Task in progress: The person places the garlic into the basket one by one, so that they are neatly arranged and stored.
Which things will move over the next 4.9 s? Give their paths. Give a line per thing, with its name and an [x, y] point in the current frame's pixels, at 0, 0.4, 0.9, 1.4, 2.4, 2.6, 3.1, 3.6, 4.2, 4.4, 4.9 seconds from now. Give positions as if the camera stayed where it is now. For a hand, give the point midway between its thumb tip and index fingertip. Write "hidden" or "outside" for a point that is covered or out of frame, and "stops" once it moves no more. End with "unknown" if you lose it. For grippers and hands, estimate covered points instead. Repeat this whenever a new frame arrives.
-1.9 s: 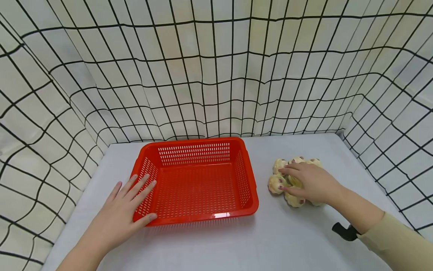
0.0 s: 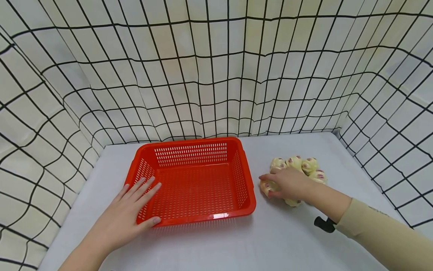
garlic bulb: [268, 187] [268, 188] [270, 190] [269, 193] [272, 192] [272, 192] [272, 193] [270, 182] [262, 157] [251, 152] [229, 153]
right hand: [255, 187] [257, 188] [257, 191] [257, 194] [266, 182] [265, 182] [262, 183] [262, 173] [254, 149] [244, 143] [219, 145]

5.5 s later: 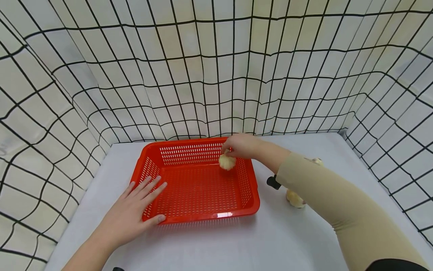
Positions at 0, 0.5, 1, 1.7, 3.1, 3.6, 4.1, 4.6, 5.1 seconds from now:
right hand: [216, 155] [220, 158] [218, 158] [221, 152] [288, 185] [288, 194] [284, 195] [278, 197] [274, 198]

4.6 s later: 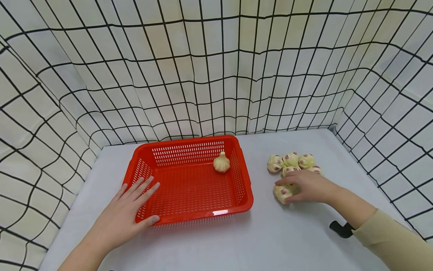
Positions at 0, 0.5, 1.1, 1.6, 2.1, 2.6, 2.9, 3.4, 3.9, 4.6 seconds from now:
garlic bulb: [283, 193] [281, 193] [281, 194] [281, 194] [281, 195] [280, 194] [281, 191] [277, 174] [258, 159] [228, 158]
right hand: [271, 194] [268, 194] [265, 198] [268, 193] [276, 187] [276, 186] [275, 184] [272, 167] [253, 151] [221, 150]

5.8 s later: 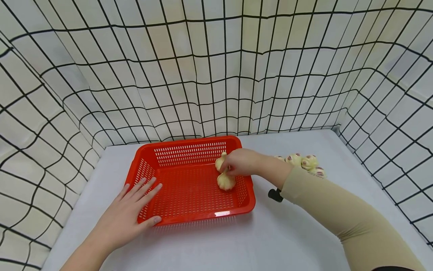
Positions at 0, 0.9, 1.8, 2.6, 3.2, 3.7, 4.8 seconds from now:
garlic bulb: [315, 192] [315, 192] [315, 192] [315, 192] [314, 193] [313, 195] [307, 205]
right hand: [216, 174] [214, 170] [243, 164] [292, 180] [301, 188] [301, 192] [294, 205]

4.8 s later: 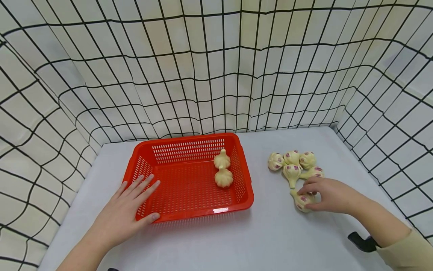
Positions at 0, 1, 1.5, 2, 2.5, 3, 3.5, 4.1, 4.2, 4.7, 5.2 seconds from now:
garlic bulb: [304, 201] [285, 197] [283, 196] [280, 195] [278, 194] [277, 191] [278, 189] [280, 189] [280, 188] [278, 183] [271, 163]
right hand: [292, 201] [274, 197] [268, 198] [265, 196] [265, 195] [263, 192] [262, 185] [262, 181] [263, 181] [265, 175] [262, 155]

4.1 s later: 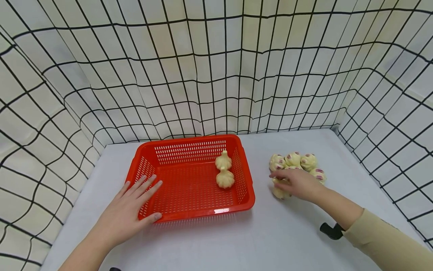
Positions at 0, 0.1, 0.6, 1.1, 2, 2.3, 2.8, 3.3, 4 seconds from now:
garlic bulb: [281, 190] [281, 189] [279, 184] [272, 164] [232, 170] [228, 183] [229, 195] stops
right hand: [263, 182] [264, 182] [266, 177] [264, 156] [224, 162] [218, 175] [217, 189] [220, 193] [219, 190]

